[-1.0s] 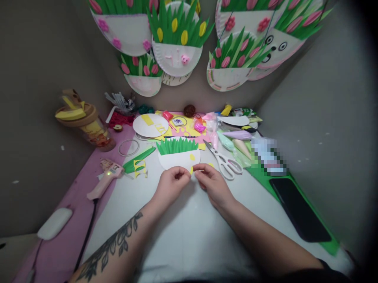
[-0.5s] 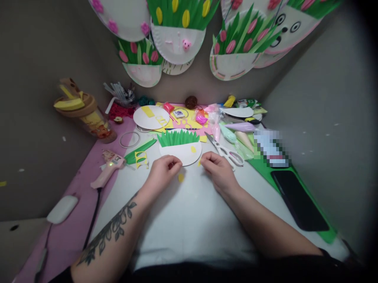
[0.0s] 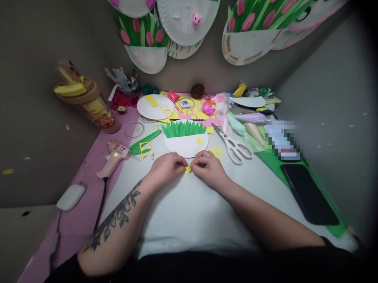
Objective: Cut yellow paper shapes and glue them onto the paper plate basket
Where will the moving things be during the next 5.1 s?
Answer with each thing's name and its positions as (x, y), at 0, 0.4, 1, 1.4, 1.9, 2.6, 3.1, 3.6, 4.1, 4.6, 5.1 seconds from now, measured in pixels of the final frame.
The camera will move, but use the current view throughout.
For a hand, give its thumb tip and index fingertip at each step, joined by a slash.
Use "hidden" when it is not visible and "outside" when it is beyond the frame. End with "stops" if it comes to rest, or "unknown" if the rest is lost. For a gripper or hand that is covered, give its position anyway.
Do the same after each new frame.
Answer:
small yellow paper piece: (188, 170) (187, 170) (187, 170) (187, 169) (186, 168) (186, 169) (185, 170) (188, 169) (193, 162) (189, 157) (191, 138)
white-handled scissors: (232, 146) (232, 146) (232, 146) (232, 146) (232, 146) (232, 146) (232, 146) (232, 146) (232, 146) (229, 143) (241, 137)
left hand: (183, 167)/(187, 168) (183, 168)/(186, 168) (183, 168)/(185, 170) (184, 170)/(185, 168) (185, 171)/(184, 167) (184, 172)/(184, 164) (180, 165)/(184, 165) (184, 170)/(186, 169) (194, 164)/(192, 162) (193, 158)/(188, 162) (196, 138)/(192, 144)
right hand: (193, 165)/(190, 168) (192, 165)/(190, 169) (191, 166)/(189, 169) (190, 166)/(189, 169) (191, 166)/(189, 169) (195, 168)/(185, 168) (200, 172)/(185, 166) (203, 165)/(192, 163) (193, 166)/(198, 170) (240, 149)/(242, 147) (239, 149)/(239, 151)

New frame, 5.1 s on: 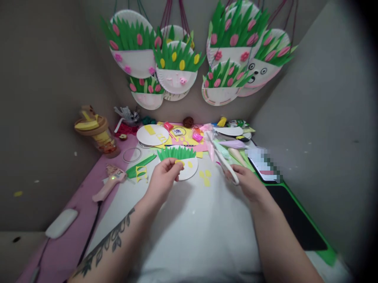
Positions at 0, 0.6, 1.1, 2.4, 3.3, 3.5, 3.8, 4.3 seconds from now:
small yellow paper piece: (179, 163) (174, 167) (170, 165) stops
white-handled scissors: (223, 161) (192, 188) (189, 190) (187, 190) (190, 189) stops
left hand: (183, 163)/(181, 167) (177, 167)/(175, 172) (173, 165)/(172, 172) (173, 165)/(172, 172) stops
right hand: (223, 172)/(223, 174) (195, 214)/(189, 203) (198, 218)/(188, 206) (196, 217)/(187, 206) (200, 214)/(193, 207) (200, 214)/(194, 207) (200, 214)/(195, 206) (201, 212)/(197, 205)

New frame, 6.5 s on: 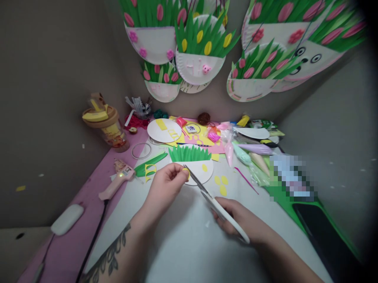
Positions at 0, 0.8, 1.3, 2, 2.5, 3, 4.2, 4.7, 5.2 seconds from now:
white-handled scissors: (212, 201) (214, 191) (207, 197) stops
left hand: (188, 170)/(185, 178) (187, 168)/(185, 169) (192, 170)/(185, 171) stops
right hand: (225, 229)/(218, 220) (219, 220)/(217, 213) (218, 229)/(209, 217) (216, 228)/(208, 217) (217, 230)/(208, 219) (215, 230)/(208, 219) (213, 229)/(206, 219) stops

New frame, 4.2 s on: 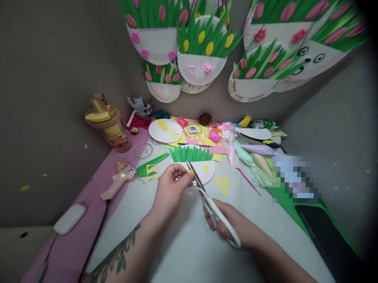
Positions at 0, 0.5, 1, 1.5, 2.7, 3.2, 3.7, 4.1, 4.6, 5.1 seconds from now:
small yellow paper piece: (191, 173) (191, 173) (191, 172) (191, 173) (190, 175) (188, 175) (162, 156) (204, 189) (209, 194) (222, 138)
white-handled scissors: (206, 199) (207, 199) (207, 198) (207, 199) (210, 200) (212, 201) (197, 208) stops
left hand: (194, 172)/(186, 173) (194, 172)/(187, 173) (196, 173)/(187, 173) (195, 172)/(187, 172) (193, 174)/(183, 168) (190, 175)/(178, 165) (163, 154)/(153, 152) (208, 191)/(199, 175) (212, 198)/(212, 193) (217, 140)/(215, 139)
right hand: (215, 230)/(208, 220) (216, 228)/(209, 220) (216, 228)/(209, 220) (216, 228)/(211, 221) (225, 230)/(218, 221) (224, 226)/(220, 220) (214, 220)/(209, 208) (216, 207)/(213, 200) (213, 200)/(214, 207) (228, 136)/(231, 145)

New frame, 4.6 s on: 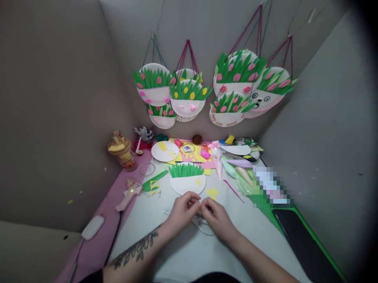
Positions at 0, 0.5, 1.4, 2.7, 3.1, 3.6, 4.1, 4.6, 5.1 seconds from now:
small yellow paper piece: (200, 202) (200, 162) stops
left hand: (201, 204)/(201, 201) (196, 163)/(196, 162) (192, 159)/(192, 164) (195, 163)/(194, 170) (195, 161)/(195, 167) (196, 163)/(193, 169) (193, 158)/(194, 166) (195, 159)/(194, 167) (195, 162)/(195, 167)
right hand: (203, 207)/(204, 213) (204, 160)/(206, 166) (197, 160)/(196, 163) (197, 161)/(199, 164) (198, 159)/(199, 164) (198, 160)/(199, 166) (199, 159)/(200, 163) (199, 160)/(201, 164) (200, 161)/(202, 166)

